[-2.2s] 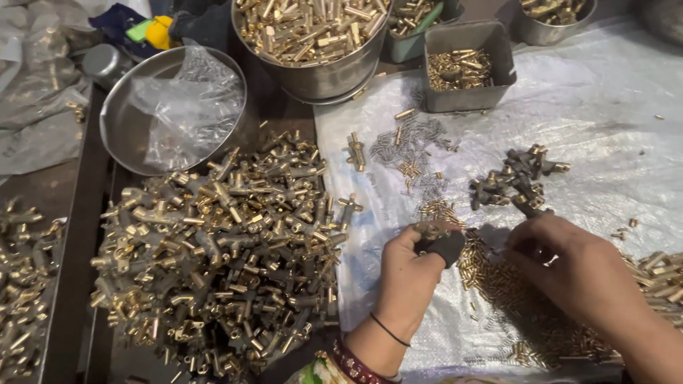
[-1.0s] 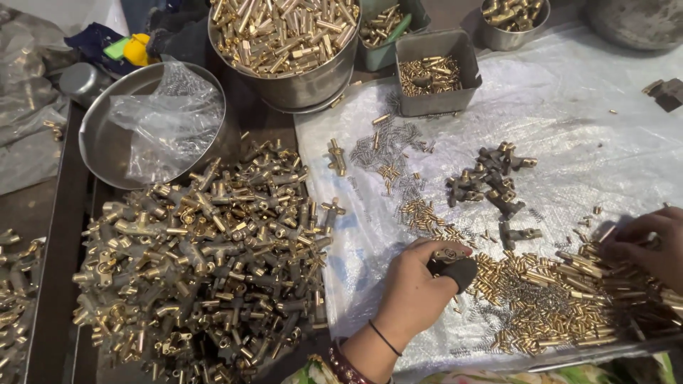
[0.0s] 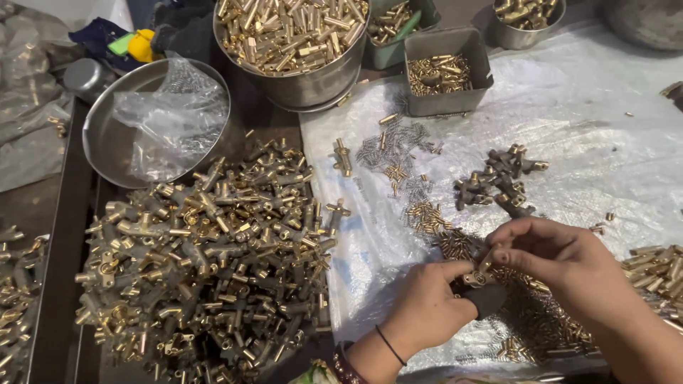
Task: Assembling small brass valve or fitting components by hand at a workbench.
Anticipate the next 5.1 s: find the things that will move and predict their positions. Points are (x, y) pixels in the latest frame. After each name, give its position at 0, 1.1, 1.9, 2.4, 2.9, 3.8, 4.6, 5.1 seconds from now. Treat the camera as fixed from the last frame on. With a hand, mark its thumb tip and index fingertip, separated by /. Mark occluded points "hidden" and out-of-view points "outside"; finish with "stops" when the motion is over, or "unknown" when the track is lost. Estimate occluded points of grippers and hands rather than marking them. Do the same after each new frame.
bunch of brass valve bodies: (472, 281) (445, 277) (442, 279) (454, 293) (448, 269) (462, 272) (468, 274) (460, 267)
left hand: (484, 300)/(480, 285) (450, 244)/(466, 271) (436, 232)/(457, 262) (455, 250)/(475, 271) (465, 276)/(461, 242) (489, 291)/(482, 264) (470, 292)/(479, 264) (473, 287)/(478, 266)
right hand: (506, 257)/(495, 246) (495, 254)/(493, 233) (474, 276)/(468, 255) (486, 277)/(487, 264) (508, 240)/(509, 212) (538, 228)/(539, 202) (535, 245)/(525, 223) (505, 264)/(496, 251)

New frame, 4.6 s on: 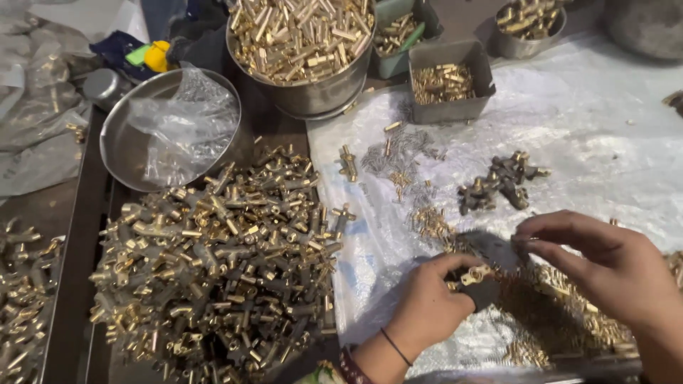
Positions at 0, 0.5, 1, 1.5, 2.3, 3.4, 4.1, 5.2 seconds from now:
bunch of brass valve bodies: (470, 277) (461, 270) (457, 263) (467, 276) (469, 282) (445, 281) (455, 290) (439, 261)
left hand: (471, 295)/(480, 267) (474, 289)/(479, 269) (471, 275)/(484, 260) (483, 290)/(481, 275) (479, 303)/(488, 293) (440, 238)/(464, 273) (456, 258)/(472, 275) (456, 260)/(462, 248)
right hand: (535, 248)/(526, 227) (506, 267)/(497, 254) (636, 250)/(638, 240) (508, 266)/(494, 257) (497, 271)/(484, 259) (506, 258)/(498, 241) (486, 281)/(485, 268) (473, 263)/(478, 241)

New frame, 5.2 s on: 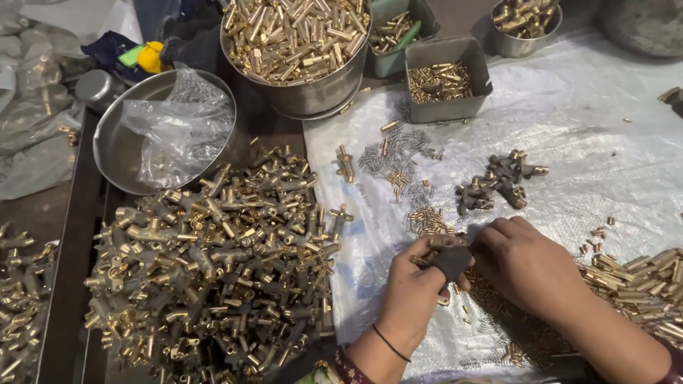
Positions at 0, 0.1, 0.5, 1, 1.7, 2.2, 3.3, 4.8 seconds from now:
bunch of brass valve bodies: (438, 259) (436, 257) (446, 258) (447, 259) (442, 258) (455, 274) (449, 261) (457, 266)
left hand: (455, 258)/(461, 246) (454, 262)/(456, 245) (461, 265)/(472, 250) (465, 268)/(472, 261) (459, 269)/(463, 251) (472, 288)/(475, 259) (465, 274)/(478, 255) (473, 279)/(479, 268)
right hand: (472, 261)/(476, 239) (480, 256)/(486, 242) (506, 261)/(495, 246) (496, 264)/(485, 252) (491, 264)/(485, 242) (483, 275)/(482, 257) (526, 264)/(533, 239) (527, 283)/(520, 256)

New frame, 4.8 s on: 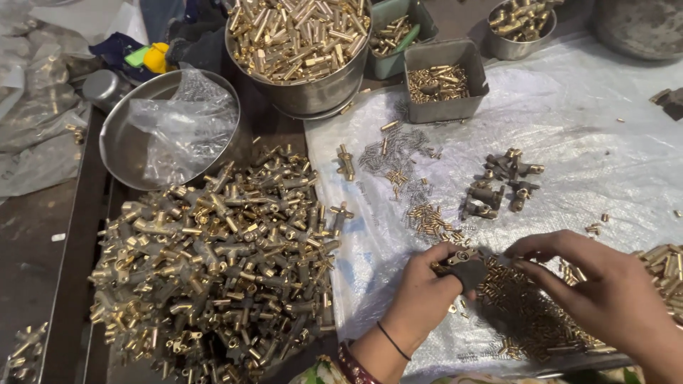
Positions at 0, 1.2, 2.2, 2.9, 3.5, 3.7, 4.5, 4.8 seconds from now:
bunch of brass valve bodies: (457, 260) (457, 261) (474, 281) (459, 287) (445, 280) (446, 280) (435, 269) (436, 269)
left hand: (472, 273)/(478, 262) (475, 270)/(481, 263) (483, 299)/(487, 276) (467, 274)/(486, 266) (444, 237)/(465, 263) (442, 234)/(468, 265) (426, 229)/(451, 251) (429, 230)/(455, 253)
right hand: (526, 277)/(519, 250) (513, 264)/(511, 248) (521, 260)/(509, 246) (554, 236)/(542, 196) (489, 261)/(484, 246) (497, 260)/(488, 238) (478, 252)/(477, 238) (473, 255)/(474, 238)

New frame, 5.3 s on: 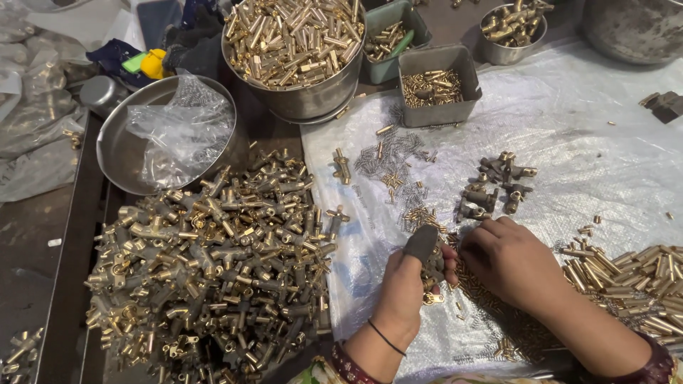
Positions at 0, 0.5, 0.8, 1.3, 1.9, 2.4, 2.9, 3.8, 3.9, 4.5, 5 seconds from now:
bunch of brass valve bodies: (432, 272) (433, 274) (434, 275) (439, 277) (442, 282) stops
left hand: (425, 232)/(450, 256) (427, 232)/(452, 257) (429, 233)/(454, 258) (436, 237)/(457, 261) (437, 248)/(451, 257) stops
right hand: (466, 260)/(469, 242) (466, 260)/(467, 247) (468, 257)/(463, 241) (485, 260)/(483, 243) (469, 273)/(469, 259) (466, 274)/(467, 258) (464, 276)/(463, 262) stops

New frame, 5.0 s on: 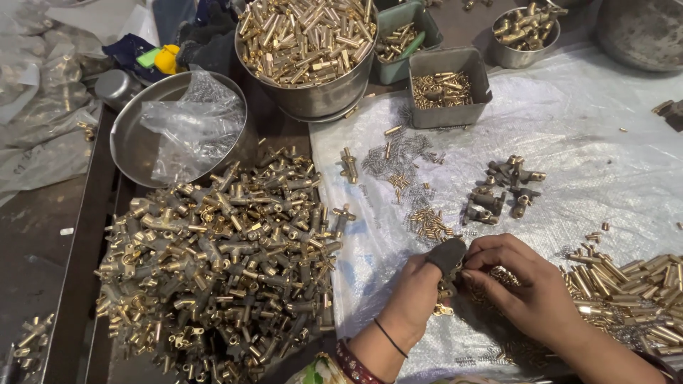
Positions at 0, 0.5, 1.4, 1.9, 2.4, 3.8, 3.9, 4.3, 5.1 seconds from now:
bunch of brass valve bodies: (447, 287) (448, 287) (448, 289) (450, 292) (450, 291) (452, 303) (452, 303) (453, 303) (203, 222)
left hand: (447, 249)/(465, 261) (448, 247)/(467, 262) (451, 248)/(470, 260) (453, 248)/(473, 265) (449, 249)/(473, 264) (463, 279)/(481, 292) (463, 277)/(481, 292) (467, 269)/(480, 290) (209, 216)/(207, 212)
right hand: (472, 280)/(474, 267) (475, 281)/(476, 267) (477, 279)/(478, 267) (482, 281)/(480, 267) (480, 280)/(479, 266) (485, 302)/(490, 289) (483, 300)/(489, 288) (481, 300)/(489, 285) (479, 285)/(480, 283)

